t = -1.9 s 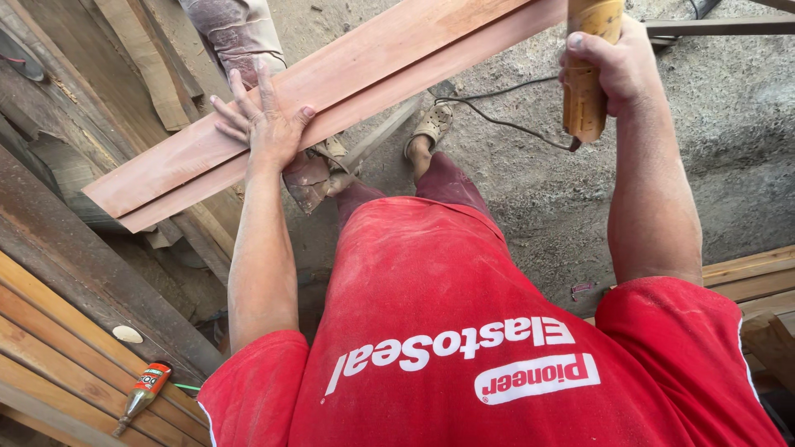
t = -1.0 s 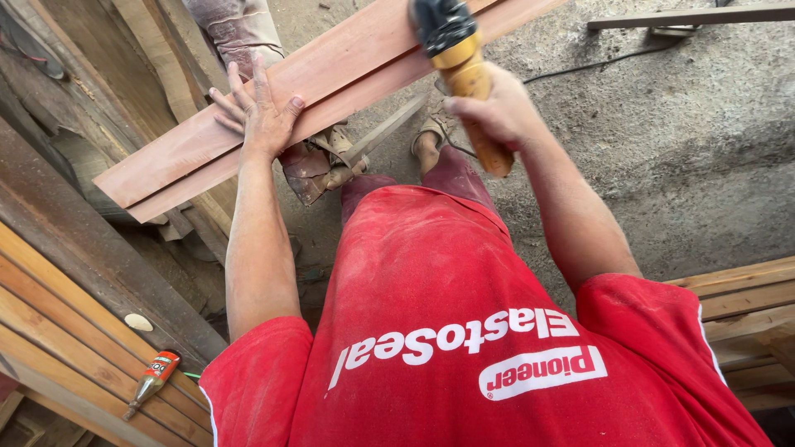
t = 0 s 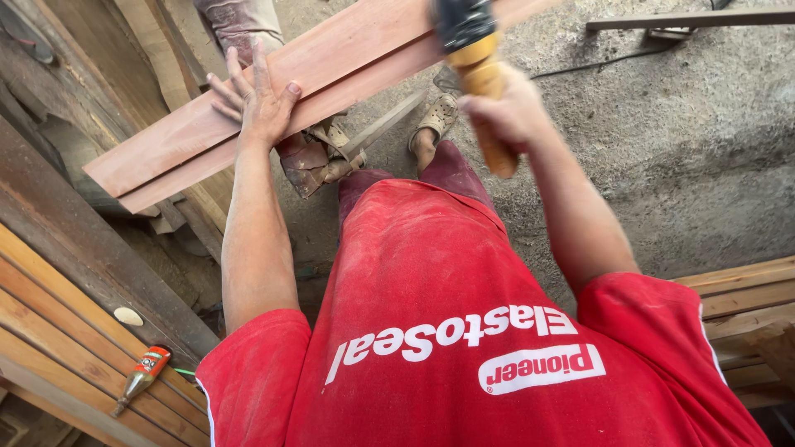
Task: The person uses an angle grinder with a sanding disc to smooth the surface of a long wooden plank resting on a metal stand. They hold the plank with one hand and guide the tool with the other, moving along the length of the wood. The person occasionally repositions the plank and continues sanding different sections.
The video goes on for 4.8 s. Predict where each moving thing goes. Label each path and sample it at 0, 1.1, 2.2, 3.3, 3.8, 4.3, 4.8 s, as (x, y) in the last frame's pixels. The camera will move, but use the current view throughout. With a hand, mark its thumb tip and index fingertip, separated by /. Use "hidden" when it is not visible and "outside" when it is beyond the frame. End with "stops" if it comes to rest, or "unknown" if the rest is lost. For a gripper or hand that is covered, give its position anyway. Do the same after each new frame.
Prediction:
yellow and black angle grinder: (478, 72) (396, 110) (597, 2) (672, 10) outside outside (517, 29)
left hand: (305, 87)/(262, 46) (276, 75)/(261, 45) (307, 101)/(258, 53) (297, 90)/(248, 47) stops
right hand: (469, 102)/(476, 78) (393, 141)/(401, 113) (580, 6)/outside (655, 14)/(658, 0) (629, 5)/outside outside (512, 57)/(515, 35)

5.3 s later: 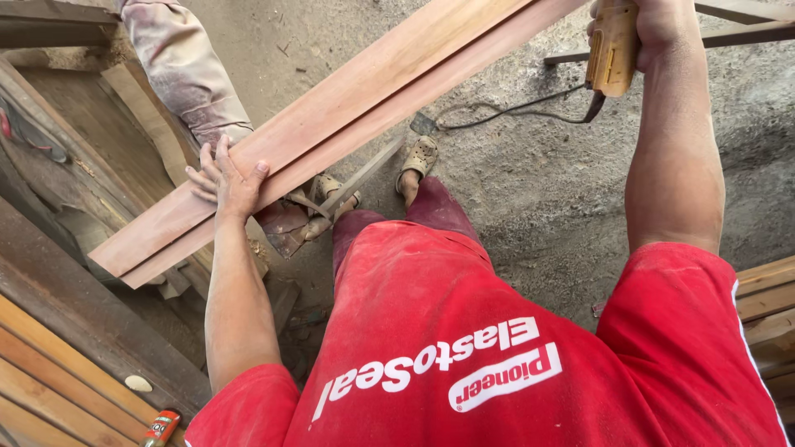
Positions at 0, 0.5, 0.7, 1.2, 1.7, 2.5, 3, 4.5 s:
yellow and black angle grinder: (616, 12) (499, 53) (598, 23) (534, 69) (532, 49) (427, 132) (306, 255) (272, 286)
left hand: (269, 165)/(225, 136) (268, 161)/(223, 133) (268, 163)/(224, 135) (262, 155)/(222, 136) (277, 153)/(234, 139) (363, 229)/(360, 213) (314, 275)/(345, 243) (263, 302)/(296, 265)
right hand: outside (493, 83)/(500, 65) (582, 21)/(584, 11) (527, 86)/(531, 70) (513, 77)/(518, 55) (428, 172)/(428, 146) (323, 292)/(315, 265) (286, 306)/(279, 287)

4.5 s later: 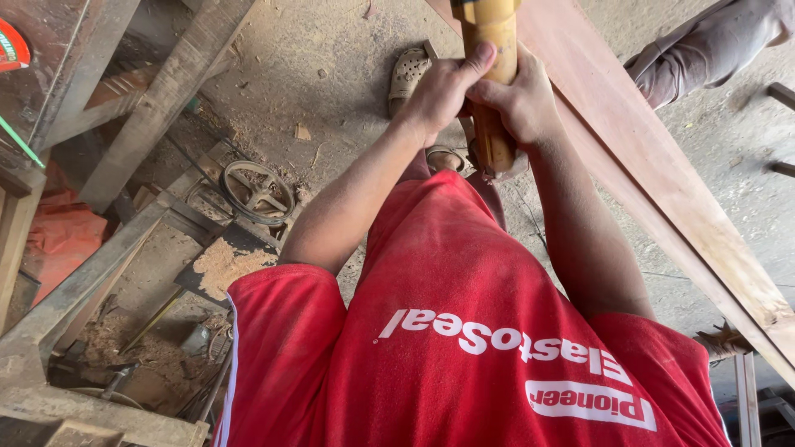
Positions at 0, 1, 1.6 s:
yellow and black angle grinder: (489, 52) (604, 157) (521, 93)
left hand: (486, 52)/(503, 80) (611, 167)/(588, 179) (526, 99)/(520, 124)
right hand: (474, 91)/(478, 60) (584, 185)/(587, 164) (504, 127)/(513, 99)

